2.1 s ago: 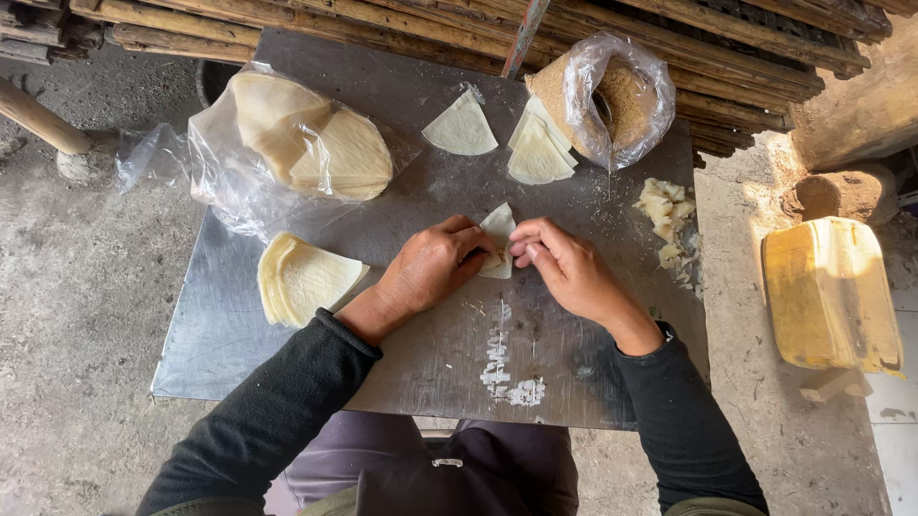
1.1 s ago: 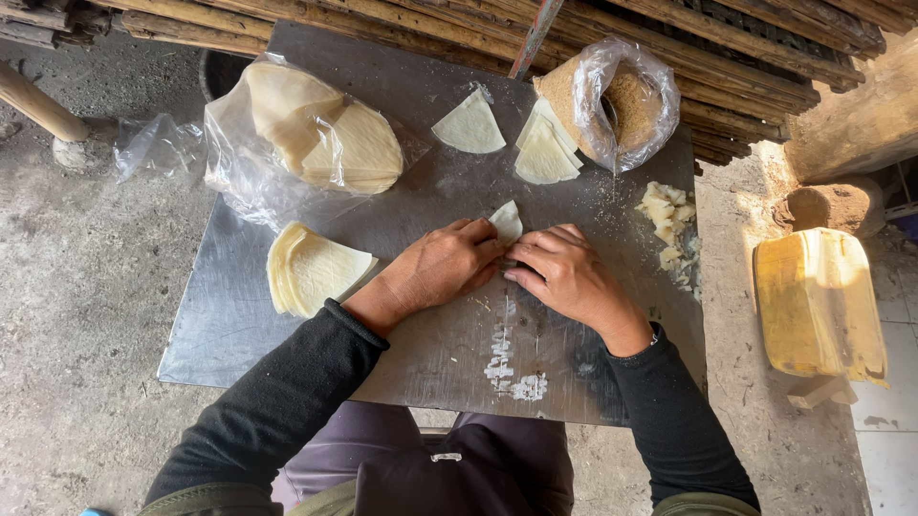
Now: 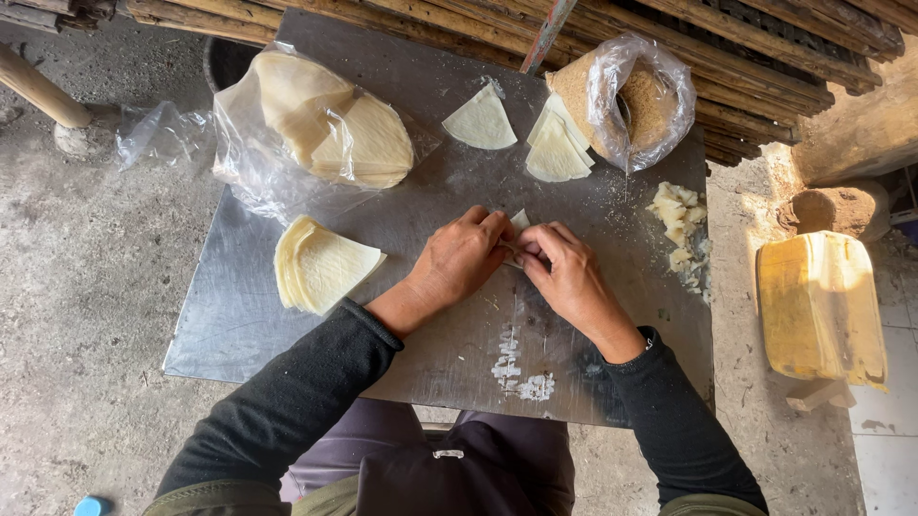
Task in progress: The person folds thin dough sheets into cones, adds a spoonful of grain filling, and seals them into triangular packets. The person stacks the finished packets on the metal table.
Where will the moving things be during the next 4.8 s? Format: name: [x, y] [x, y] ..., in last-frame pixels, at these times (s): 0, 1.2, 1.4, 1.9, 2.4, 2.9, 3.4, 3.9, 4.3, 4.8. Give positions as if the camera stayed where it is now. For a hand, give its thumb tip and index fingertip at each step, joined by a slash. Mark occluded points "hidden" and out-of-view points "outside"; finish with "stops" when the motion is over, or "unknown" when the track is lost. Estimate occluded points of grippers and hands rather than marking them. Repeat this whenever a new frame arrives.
thin triangular dough sheet: [516, 236] [515, 233] [513, 231] [518, 229] [522, 225] [519, 232] [513, 223] [518, 213] [482, 488] hidden
left hand: [508, 251]/[503, 235] [501, 254]/[496, 241] [501, 243]/[497, 232] [507, 241]/[500, 227] [511, 238]/[505, 222] [500, 240]/[502, 230] [488, 235]/[506, 206] [485, 223]/[505, 191] [491, 214]/[506, 193] [489, 217]/[500, 204]
right hand: [523, 256]/[525, 248] [514, 254]/[521, 251] [512, 256]/[522, 241] [519, 245]/[521, 239] [527, 237]/[529, 226] [530, 250]/[529, 237] [511, 239]/[521, 189] [527, 218]/[530, 208] [505, 482]/[497, 476] [465, 409]/[459, 392]

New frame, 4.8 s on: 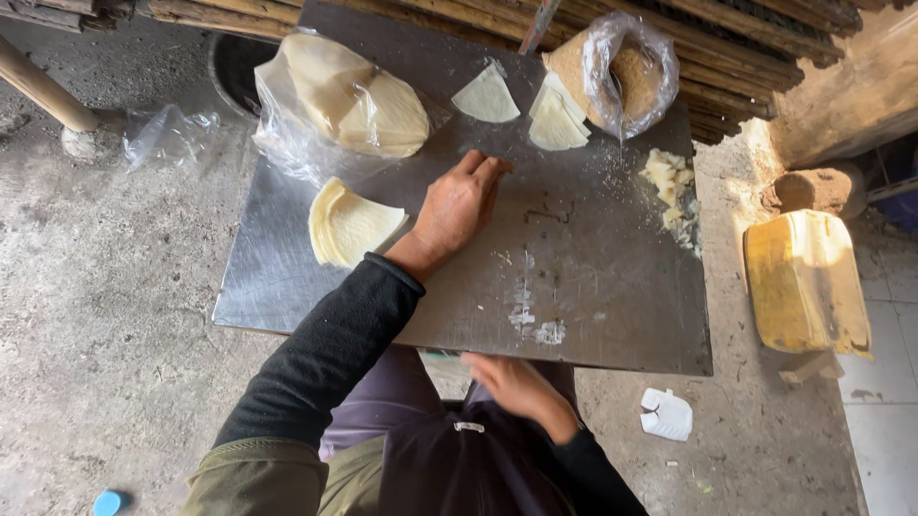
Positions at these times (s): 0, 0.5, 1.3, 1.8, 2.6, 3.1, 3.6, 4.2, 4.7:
thin triangular dough sheet: [488, 96] [488, 96] [478, 101] [492, 97] [519, 193] [521, 193] [520, 201] stops
metal spoon: [621, 115] [621, 115] [621, 115] [621, 115] [621, 115] [623, 103] [633, 107] [664, 112] [585, 180]
left hand: [496, 178]/[506, 165] [475, 154]/[466, 130] [464, 146]/[456, 127] [465, 145]/[459, 132] [497, 195]/[492, 173] [492, 195]/[498, 178] [492, 205]/[492, 186] [489, 200]/[486, 185] [483, 202]/[481, 188]
right hand: [476, 373]/[470, 359] [494, 192]/[490, 176] [496, 136]/[488, 128] [503, 121]/[509, 121] [567, 166]/[576, 146] [610, 142]/[627, 118] [642, 126]/[642, 114] [687, 134]/[681, 123] [639, 188]/[626, 183]

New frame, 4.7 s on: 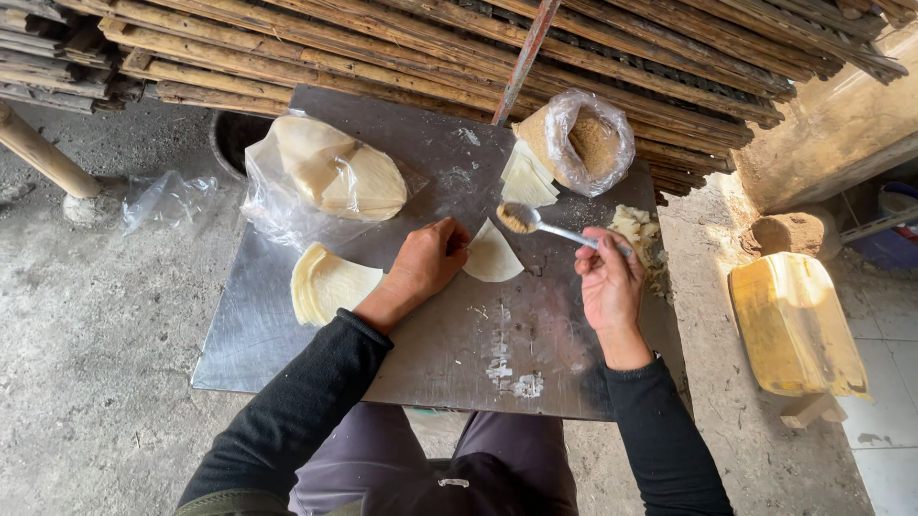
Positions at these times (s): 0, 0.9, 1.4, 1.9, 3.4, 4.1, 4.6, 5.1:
metal spoon: [556, 231] [531, 254] [632, 180] [594, 160] [590, 173] stops
left hand: [463, 254]/[460, 240] [460, 250]/[461, 239] [464, 246]/[467, 233] [477, 249]/[477, 239] [486, 262]/[485, 245] [487, 281]/[493, 257] [486, 278]/[489, 256] [486, 258]/[481, 245]
right hand: [609, 237]/[596, 232] [572, 273]/[561, 266] [657, 213]/[649, 198] [573, 196]/[591, 163] [502, 267]/[506, 257] stops

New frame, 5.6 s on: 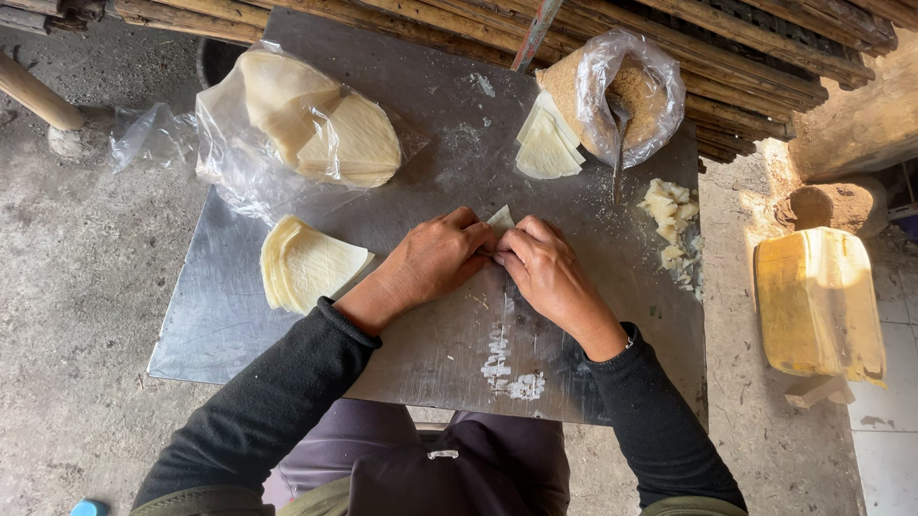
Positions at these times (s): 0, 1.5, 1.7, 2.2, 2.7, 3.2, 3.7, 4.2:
thin triangular dough sheet: [499, 228] [497, 225] [497, 223] [500, 220] [492, 210] [506, 204] [506, 197] [473, 492]
left hand: [483, 259]/[487, 243] [484, 232]/[479, 225] [488, 232]/[483, 223] [485, 228]/[489, 216] [468, 221]/[483, 194] stops
right hand: [500, 255]/[507, 249] [502, 245]/[503, 232] [504, 240]/[504, 233] [506, 234]/[507, 224] [517, 231]/[507, 196] [528, 211]/[513, 187] [511, 202]/[514, 191] [496, 483]/[485, 478]

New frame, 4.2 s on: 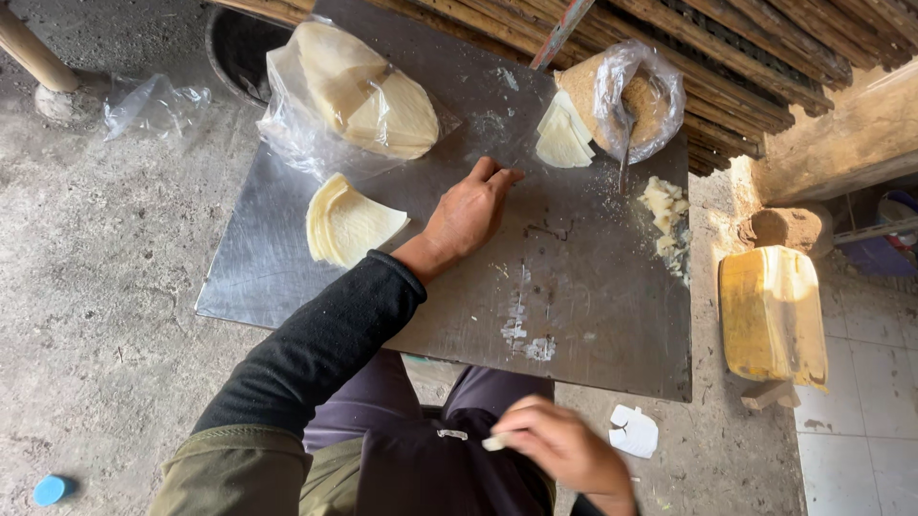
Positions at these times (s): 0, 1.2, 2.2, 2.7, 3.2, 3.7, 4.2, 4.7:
small fanned stack of dough sheets: [564, 135] [561, 143] [544, 150] [508, 202] stops
metal spoon: [627, 142] [627, 142] [627, 142] [627, 142] [627, 142] [627, 142] [635, 139] [657, 124]
left hand: [498, 192]/[516, 172] [515, 206]/[524, 191] [505, 181]/[514, 166] [477, 143]/[479, 131] [488, 179]/[483, 175] [469, 215]/[467, 199] [463, 253]/[478, 214] [472, 231]/[478, 220]
right hand: [517, 435]/[507, 431] [564, 175]/[579, 160] [563, 149]/[568, 140] [530, 200]/[533, 191] [538, 221]/[544, 204] [581, 185]/[585, 175] [626, 176]/[641, 162] [666, 136]/[665, 129]

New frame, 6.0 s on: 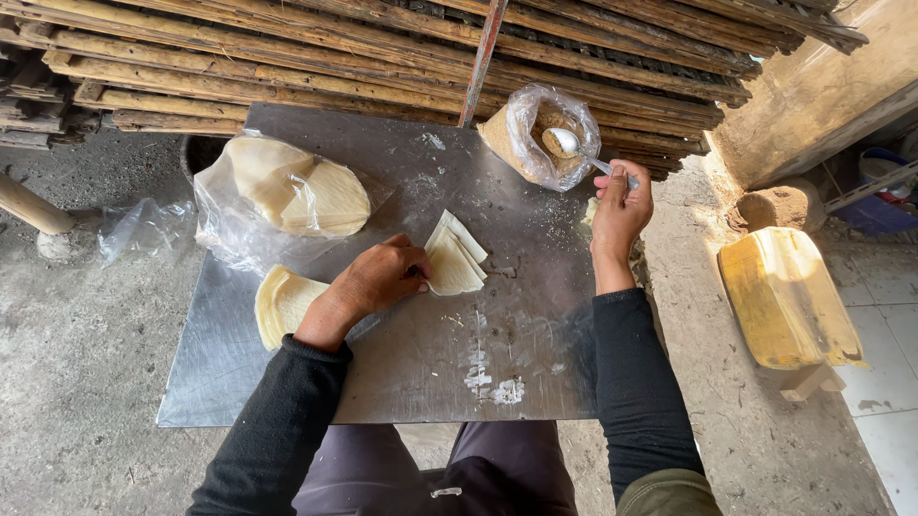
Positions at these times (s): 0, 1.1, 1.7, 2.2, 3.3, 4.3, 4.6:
metal spoon: [592, 161] [502, 268] [498, 267] [599, 156] [549, 173] stops
left hand: [425, 287]/[427, 275] [422, 291]/[411, 265] [420, 286]/[413, 264] [421, 286]/[416, 268] [430, 274]/[437, 270] [443, 279]/[440, 268] [442, 280]/[443, 271]
right hand: [618, 168]/[612, 164] [551, 276]/[540, 268] [548, 279]/[539, 270] [626, 175]/[618, 160] [479, 284]/[469, 275] [459, 285]/[460, 273] [464, 279]/[463, 270]

